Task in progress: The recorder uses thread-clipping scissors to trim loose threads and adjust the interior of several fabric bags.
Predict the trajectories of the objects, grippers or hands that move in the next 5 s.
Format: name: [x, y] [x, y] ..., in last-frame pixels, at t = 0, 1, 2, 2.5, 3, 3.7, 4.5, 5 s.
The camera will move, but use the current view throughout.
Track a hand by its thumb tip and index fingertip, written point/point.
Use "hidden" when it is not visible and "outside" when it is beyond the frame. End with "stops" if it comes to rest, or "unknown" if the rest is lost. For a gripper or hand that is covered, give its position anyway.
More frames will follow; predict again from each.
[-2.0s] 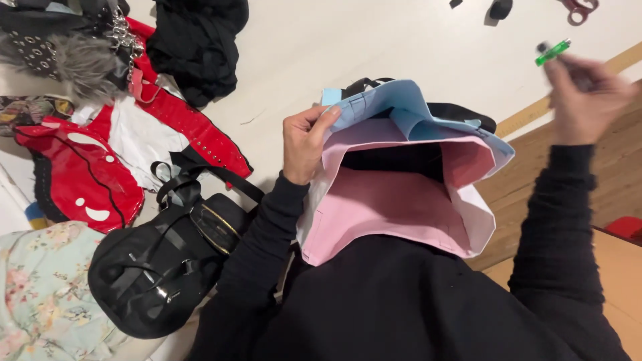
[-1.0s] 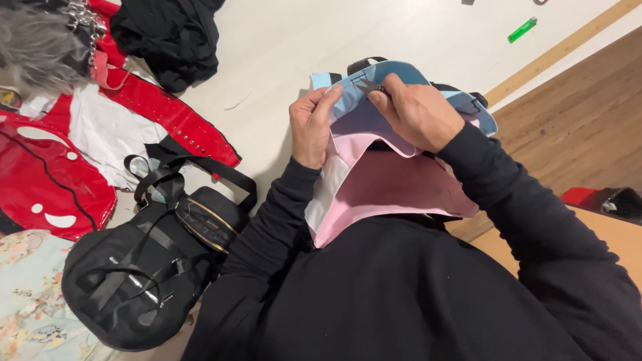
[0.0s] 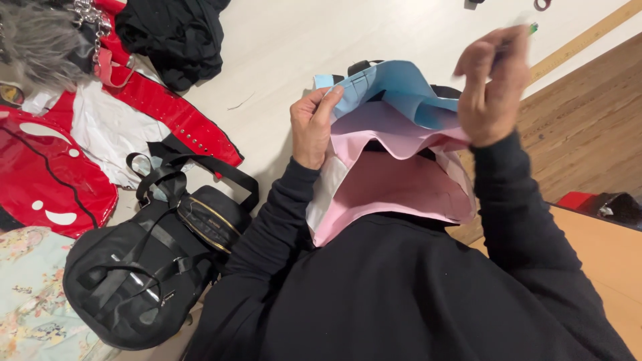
pink, blue and white fabric tote bag: [393, 158] [392, 161] [393, 148] [392, 149] [400, 149] [407, 150] [418, 149] [424, 143]
small metal thread snips: [501, 52] [440, 88] [397, 71] [401, 67] [410, 70] [418, 77] [625, 74] outside
left hand: [337, 91]/[345, 91] [346, 94]/[351, 90] [349, 86]/[346, 82] [359, 90]/[353, 74] [348, 90]/[349, 81] [354, 92]/[352, 87] [323, 111]/[320, 98] [328, 86]/[312, 69]
right hand: [478, 50]/[475, 53] [395, 84]/[422, 85] [383, 83]/[401, 71] [386, 83]/[403, 68] [384, 84]/[402, 68] [388, 89]/[396, 72] [489, 99]/[513, 100] [545, 57]/[536, 70]

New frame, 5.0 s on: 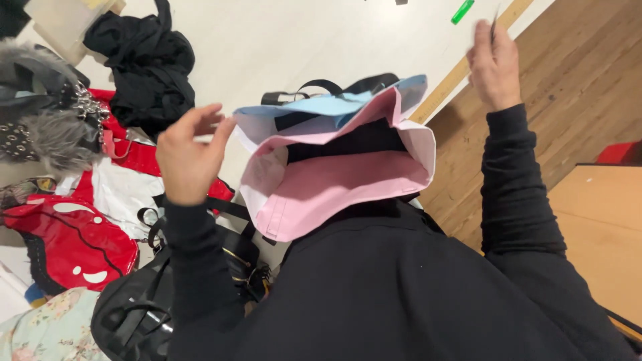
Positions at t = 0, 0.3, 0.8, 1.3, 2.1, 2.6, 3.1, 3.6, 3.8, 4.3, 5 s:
pink, blue and white fabric tote bag: [336, 155] [336, 155] [336, 152] [331, 108] [344, 117] [378, 143] [423, 149] [420, 197] [409, 194] [400, 195] [437, 195]
small metal thread snips: [494, 30] [428, 83] [401, 95] stops
left hand: [234, 122]/[221, 110] [269, 180]/[234, 156] [243, 181]/[228, 193] [132, 122]/[117, 147] [305, 128]/[270, 138] [341, 38]/[325, 58] unknown
right hand: [467, 35]/[467, 49] [423, 86]/[428, 77] [444, 117]/[445, 133] outside/[525, 5] [425, 126]/[415, 138] [478, 169]/[459, 188] [521, 199]/[509, 195] [535, 211]/[523, 216] [485, 228]/[475, 238] [472, 225]/[455, 225] [508, 208]/[492, 209]

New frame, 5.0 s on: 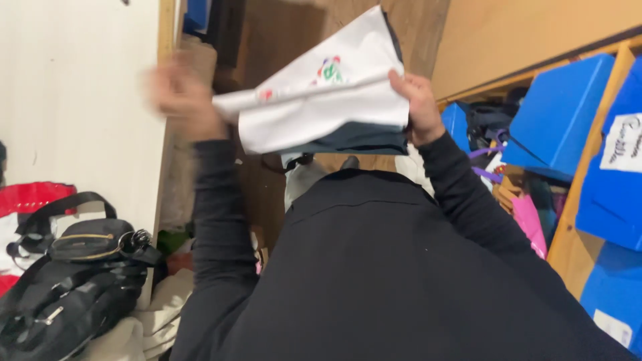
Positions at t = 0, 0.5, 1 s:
pink, blue and white fabric tote bag: [326, 95] [395, 53] [423, 44]
left hand: [189, 76]/[173, 75] [364, 120]/[343, 99] [376, 58]/[377, 46]
right hand: [390, 74]/[378, 83] [421, 31]/[406, 42] [434, 26]/[414, 31]

